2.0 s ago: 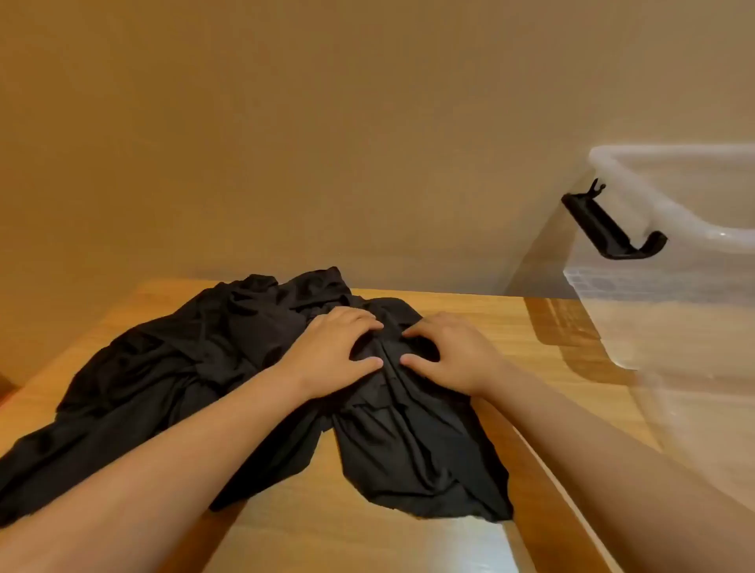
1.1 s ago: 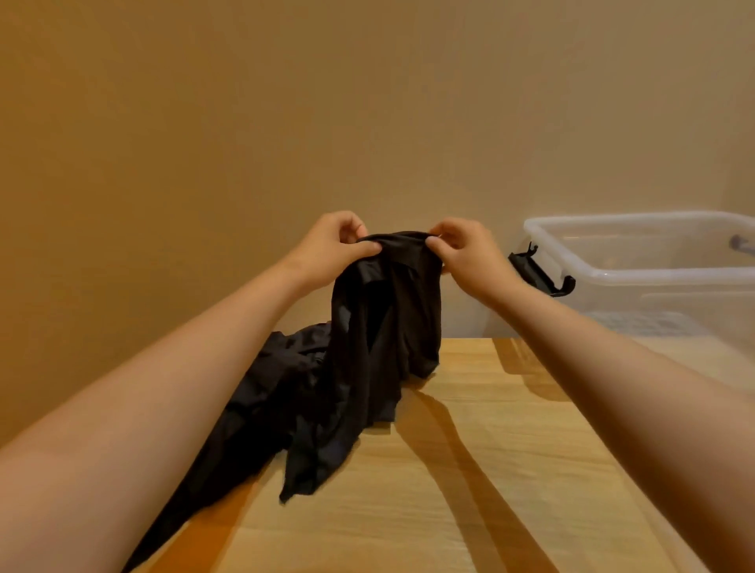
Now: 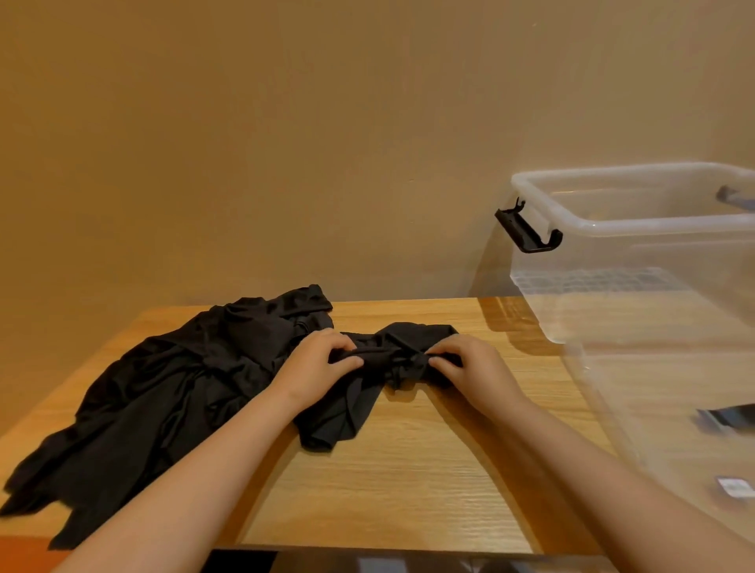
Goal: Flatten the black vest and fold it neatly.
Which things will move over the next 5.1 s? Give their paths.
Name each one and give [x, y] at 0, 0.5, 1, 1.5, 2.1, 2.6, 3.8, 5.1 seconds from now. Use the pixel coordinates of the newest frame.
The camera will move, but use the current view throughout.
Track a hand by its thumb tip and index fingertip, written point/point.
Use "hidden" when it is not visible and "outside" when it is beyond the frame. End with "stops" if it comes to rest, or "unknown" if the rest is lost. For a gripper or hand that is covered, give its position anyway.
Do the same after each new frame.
black sleeveless vest: [383, 364] [421, 376] [386, 383] [361, 392] [394, 323] [402, 364] [413, 382] [426, 405]
left hand: [363, 358]/[361, 355] [425, 352]/[422, 335] [335, 412]/[339, 417] [282, 398]/[281, 409] [288, 229]/[293, 233] [326, 288]/[335, 274] [329, 323]/[334, 327] [348, 383]/[339, 400]
right hand: [429, 357]/[423, 350] [422, 321]/[417, 311] [420, 440]/[421, 394] [442, 356]/[441, 362] [526, 215]/[525, 201] [509, 284]/[505, 285] [521, 322]/[515, 326] [542, 358]/[543, 372]

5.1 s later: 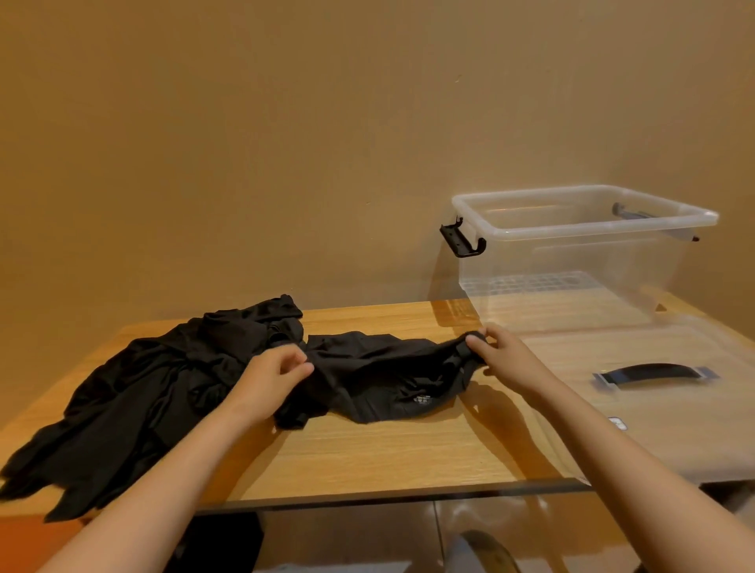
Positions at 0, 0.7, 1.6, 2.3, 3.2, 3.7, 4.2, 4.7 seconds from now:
black sleeveless vest: [377, 378] [364, 323] [380, 388] [375, 407] [362, 415] [368, 403] [370, 391] [366, 387]
left hand: [313, 364]/[305, 378] [308, 224]/[307, 231] [337, 342]/[329, 285] [300, 398]/[302, 374] [301, 456]/[296, 426] [300, 419]/[303, 362] [301, 387]/[287, 293] [321, 371]/[320, 302]
right hand: [468, 335]/[469, 346] [481, 200]/[478, 210] [452, 398]/[472, 395] [462, 388]/[478, 393] [444, 372]/[450, 384] [441, 358]/[443, 327] [447, 343]/[441, 321] [395, 355]/[379, 360]

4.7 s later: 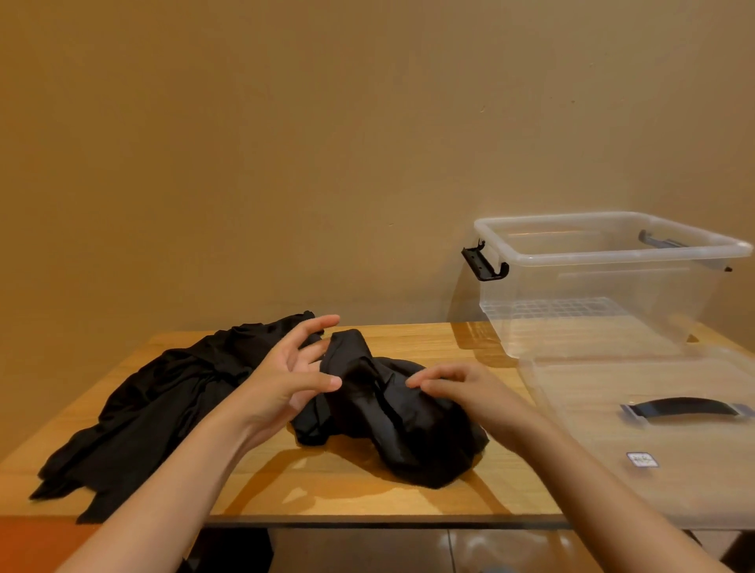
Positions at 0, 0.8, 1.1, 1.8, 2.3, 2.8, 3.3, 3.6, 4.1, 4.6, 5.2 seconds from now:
black sleeveless vest: [389, 408] [395, 412] [389, 408] [381, 378] [356, 316] [371, 275] [402, 270] [442, 223] [432, 199] [411, 271] [403, 315]
left hand: [346, 390]/[346, 321] [371, 408]/[367, 372] [367, 376]/[359, 343] [303, 335]/[306, 323] [268, 214]/[266, 213] [274, 78]/[278, 89] outside/[313, 15] outside outside [347, 96]/[358, 102] [384, 201]/[396, 193]
right hand: [418, 378]/[402, 381] [394, 356]/[379, 345] [390, 364]/[377, 357] [464, 305]/[454, 288] [486, 187]/[485, 183] [531, 82]/[529, 83] outside outside outside [464, 77]/[461, 91] [420, 174]/[401, 165]

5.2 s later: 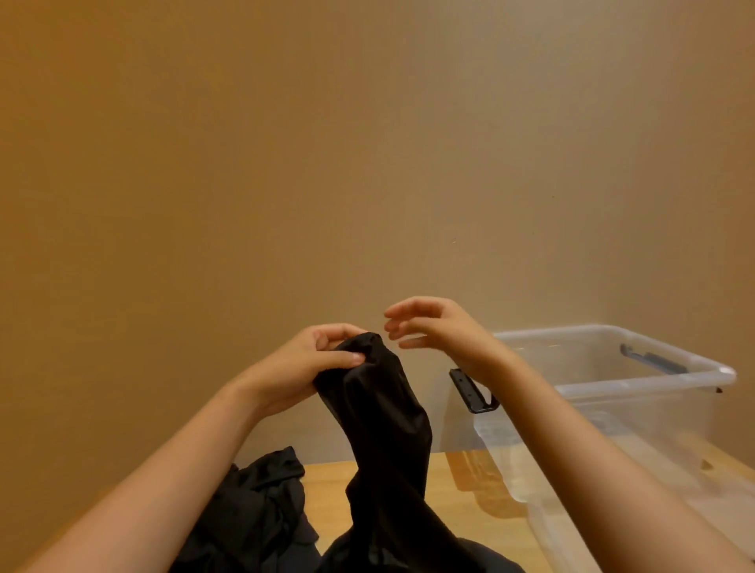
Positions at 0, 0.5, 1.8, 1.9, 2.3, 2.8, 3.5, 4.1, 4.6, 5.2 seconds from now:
black sleeveless vest: [392, 496] [368, 514] [358, 379] [358, 389] [395, 476] [385, 411] [364, 508] [372, 562] outside outside
left hand: [365, 360]/[378, 350] [337, 363]/[358, 355] [203, 26]/[194, 33] outside/[179, 14] outside [254, 146]/[252, 163] [314, 370]/[305, 374] [321, 418]/[316, 418] [330, 442]/[327, 434] outside
right hand: [401, 325]/[382, 316] [354, 367]/[335, 361] [475, 24]/[468, 36] outside/[476, 15] outside [461, 123]/[449, 137] [404, 355]/[408, 360] [401, 402]/[406, 407] [395, 420]/[396, 419] outside

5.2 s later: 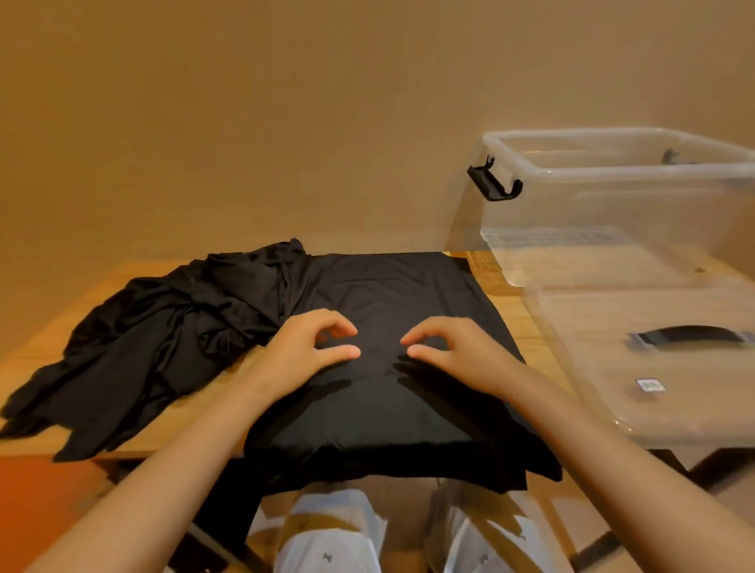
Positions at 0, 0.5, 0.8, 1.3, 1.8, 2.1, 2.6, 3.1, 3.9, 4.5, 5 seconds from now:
black sleeveless vest: [387, 348] [392, 340] [395, 338] [394, 331] [396, 333] [392, 334] [387, 328] [381, 336] [382, 337] [381, 316] [372, 274]
left hand: [359, 353]/[358, 337] [359, 457]/[351, 425] [351, 442]/[344, 443] [360, 357]/[364, 344] [362, 502]/[378, 412] [330, 444]/[347, 416] [281, 309]/[284, 323] [296, 327]/[295, 328] [289, 328]/[298, 325] [236, 243]/[253, 243] [190, 206]/[211, 202]
right hand: [407, 351]/[397, 342] [424, 460]/[423, 416] [438, 442]/[440, 439] [433, 347]/[428, 333] [433, 458]/[414, 378] [455, 444]/[438, 404] [471, 316]/[470, 305] [470, 343]/[471, 317] [499, 339]/[493, 331] [527, 242]/[521, 245] [588, 189]/[576, 176]

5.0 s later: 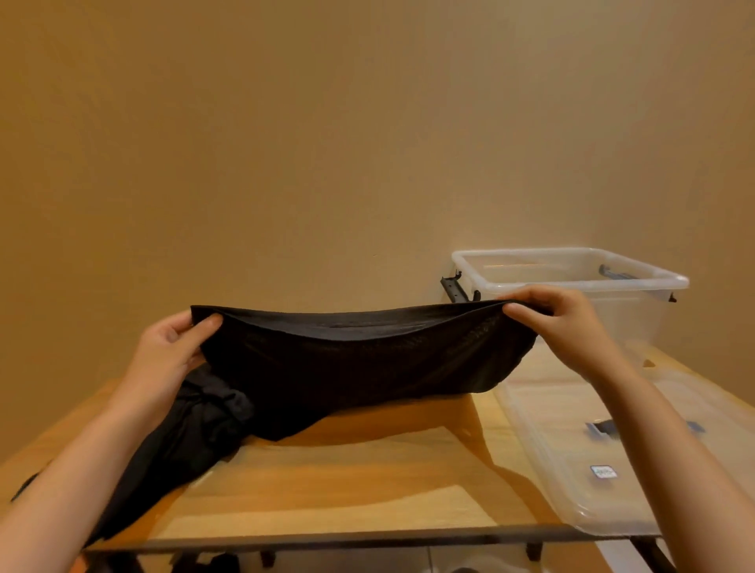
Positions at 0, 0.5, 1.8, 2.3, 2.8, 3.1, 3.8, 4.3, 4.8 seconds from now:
black sleeveless vest: [360, 369] [376, 443] [400, 535] [398, 516] outside [400, 537] [370, 443] [371, 445] [381, 427]
left hand: [219, 319]/[235, 316] [186, 461]/[216, 430] [215, 548]/[234, 537] [228, 510]/[261, 455] outside/[229, 513] [197, 460]/[216, 444] [291, 349]/[290, 354] [302, 352]/[298, 338] [326, 475]/[331, 454]
right hand: [506, 306]/[494, 297] [550, 418]/[532, 413] [612, 529]/[581, 512] [576, 478]/[568, 475] [636, 546]/[609, 532] [572, 446]/[554, 435] [448, 339]/[444, 342] [442, 353]/[439, 342] [428, 446]/[415, 421]

